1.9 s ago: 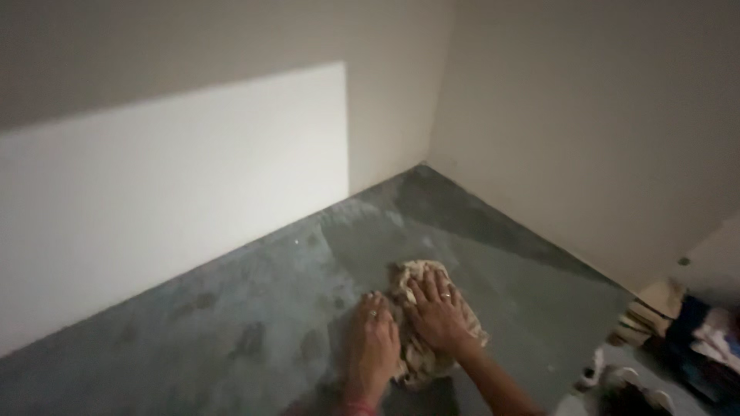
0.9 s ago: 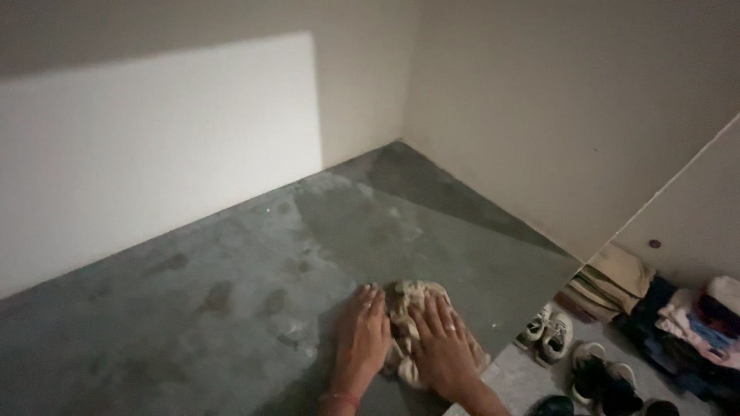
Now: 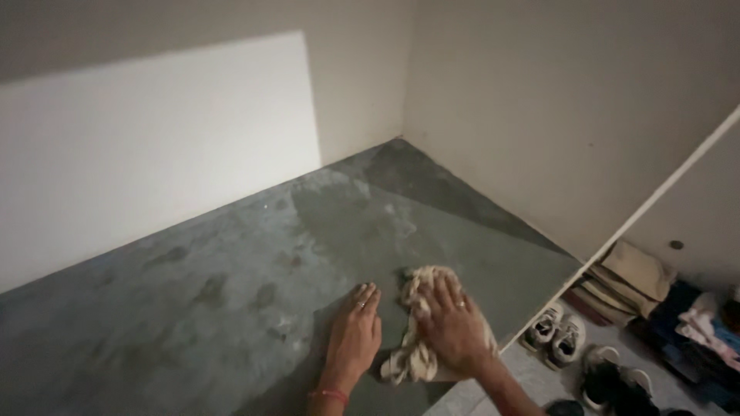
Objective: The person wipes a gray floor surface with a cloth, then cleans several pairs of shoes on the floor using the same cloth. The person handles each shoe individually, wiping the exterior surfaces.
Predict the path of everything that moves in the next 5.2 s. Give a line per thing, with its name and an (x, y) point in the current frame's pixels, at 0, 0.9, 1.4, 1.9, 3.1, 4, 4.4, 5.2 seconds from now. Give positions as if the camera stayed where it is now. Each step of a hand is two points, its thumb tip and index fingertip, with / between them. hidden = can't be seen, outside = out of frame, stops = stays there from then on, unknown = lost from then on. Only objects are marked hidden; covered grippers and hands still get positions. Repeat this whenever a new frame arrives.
beige patterned cloth: (439, 326) (412, 337) (400, 343) (354, 292) (310, 261) (255, 235) (250, 233) (247, 234)
left hand: (375, 315)/(374, 292) (366, 322)/(362, 299) (318, 319)/(307, 301) (318, 314)/(303, 292) (264, 260)/(265, 240) (218, 252)/(206, 237) (215, 248)/(200, 224) (219, 254)/(185, 231)
right hand: (421, 319)/(423, 290) (385, 323)/(387, 292) (370, 358)/(372, 321) (320, 284)/(324, 254) (292, 269)/(292, 245) (232, 237)/(231, 220) (241, 249)/(228, 221) (228, 221)/(224, 213)

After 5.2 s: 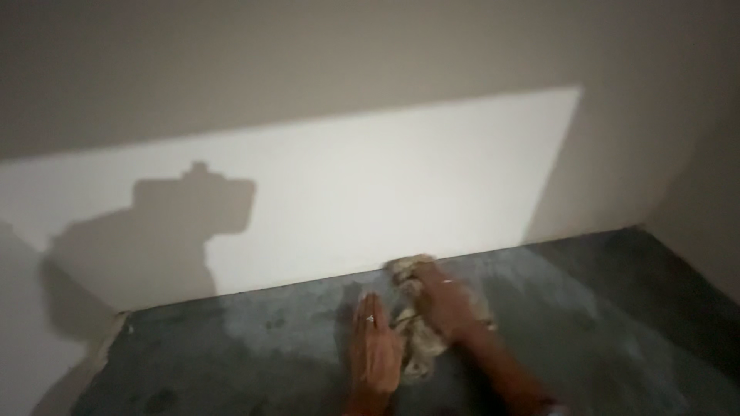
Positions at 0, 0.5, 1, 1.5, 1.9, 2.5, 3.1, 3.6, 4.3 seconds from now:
beige patterned cloth: (434, 314) (439, 357) (424, 313) (422, 356) (413, 354) (399, 328) (408, 344) (434, 401) outside
left hand: (401, 330)/(375, 292) (390, 325)/(382, 296) (398, 332)/(382, 294) (354, 341)/(344, 314) (369, 332)/(353, 305) (365, 329)/(356, 300) (372, 326)/(362, 297) (384, 346)/(372, 315) (390, 375)/(384, 343)
right hand: (418, 293)/(414, 279) (410, 346)/(407, 313) (394, 298)/(394, 273) (392, 348)/(394, 316) (386, 350)/(386, 317) (371, 313)/(375, 284) (381, 324)/(382, 291) (404, 398)/(412, 358) (418, 411)/(426, 367)

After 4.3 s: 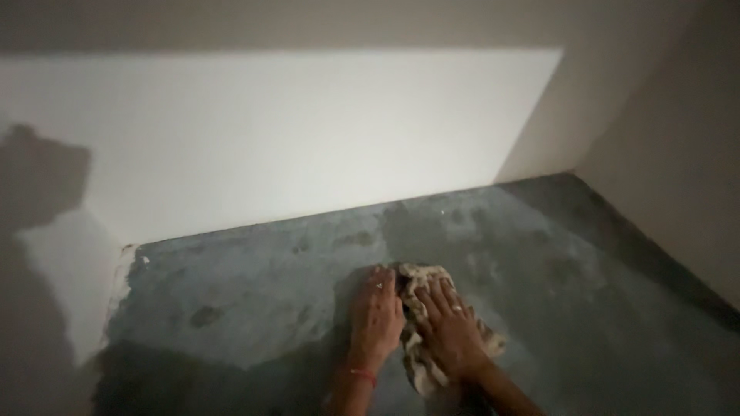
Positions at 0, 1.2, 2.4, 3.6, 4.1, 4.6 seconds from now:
beige patterned cloth: (442, 327) (470, 330) (500, 395) (483, 412) outside outside
left hand: (396, 296)/(389, 272) (410, 315)/(404, 290) (423, 358)/(412, 324) (427, 370)/(418, 338) (430, 377)/(422, 349) (430, 384)/(423, 354)
right hand: (421, 322)/(423, 289) (443, 305)/(450, 274) (470, 390)/(475, 347) (452, 380)/(456, 344) outside/(461, 392) outside/(447, 394)

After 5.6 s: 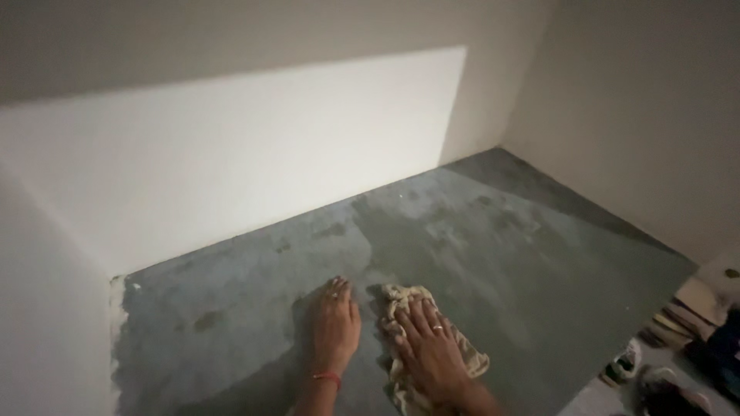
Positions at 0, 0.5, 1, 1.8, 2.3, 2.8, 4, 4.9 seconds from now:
beige patterned cloth: (430, 347) (386, 267) (366, 239) (346, 260) (344, 236) (324, 257) (283, 255) (241, 285)
left hand: (350, 299)/(344, 282) (346, 256)/(340, 240) (327, 250)/(323, 233) (285, 242)/(271, 231) (304, 244)/(286, 232) (272, 229)/(259, 216) (216, 284)/(204, 267) (192, 281)/(173, 270)
right hand: (398, 340)/(400, 307) (360, 247)/(364, 226) (345, 233)/(348, 214) (326, 264)/(321, 242) (313, 219)/(315, 200) (296, 247)/(296, 226) (251, 249)/(253, 228) (224, 301)/(217, 272)

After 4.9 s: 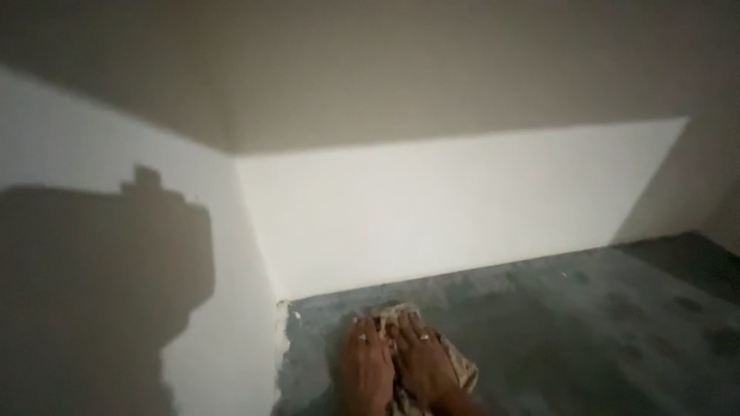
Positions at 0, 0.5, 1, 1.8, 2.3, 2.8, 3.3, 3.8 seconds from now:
beige patterned cloth: (422, 357) (414, 349) (410, 391) (386, 362) (351, 340) (321, 351) (328, 373) (310, 326)
left hand: (383, 339)/(367, 323) (387, 352)/(373, 333) (364, 354)/(344, 336) (342, 330)/(332, 317) (319, 327)/(309, 310) (309, 322)/(295, 304) (319, 356)/(295, 336) (287, 304)/(271, 290)
right hand: (403, 369)/(399, 335) (386, 337)/(391, 312) (382, 395)/(382, 356) (359, 377)/(354, 335) (347, 360)/(329, 315) (304, 358)/(292, 320) (314, 401)/(304, 351) (294, 354)/(287, 310)

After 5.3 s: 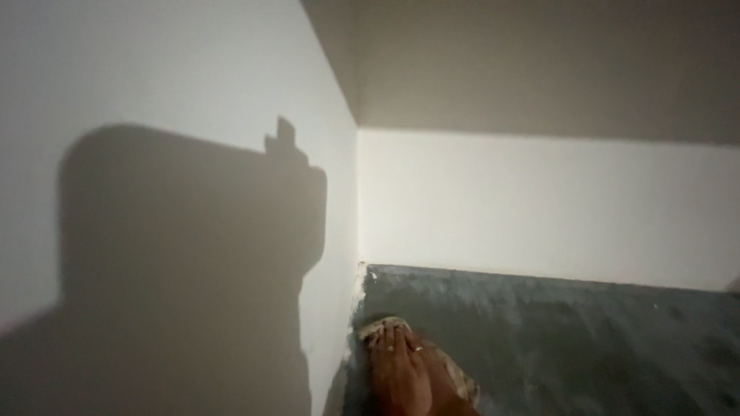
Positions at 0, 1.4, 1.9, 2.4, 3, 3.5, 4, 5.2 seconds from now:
beige patterned cloth: (414, 367) outside (410, 398) outside outside outside outside outside
left hand: (406, 341)/(393, 319) (412, 408)/(397, 379) (405, 365)/(393, 346) (410, 415)/(387, 384) outside/(371, 405) outside outside outside/(433, 408)
right hand: (387, 369)/(380, 336) outside/(387, 389) (399, 401)/(396, 365) outside/(380, 402) outside outside outside outside

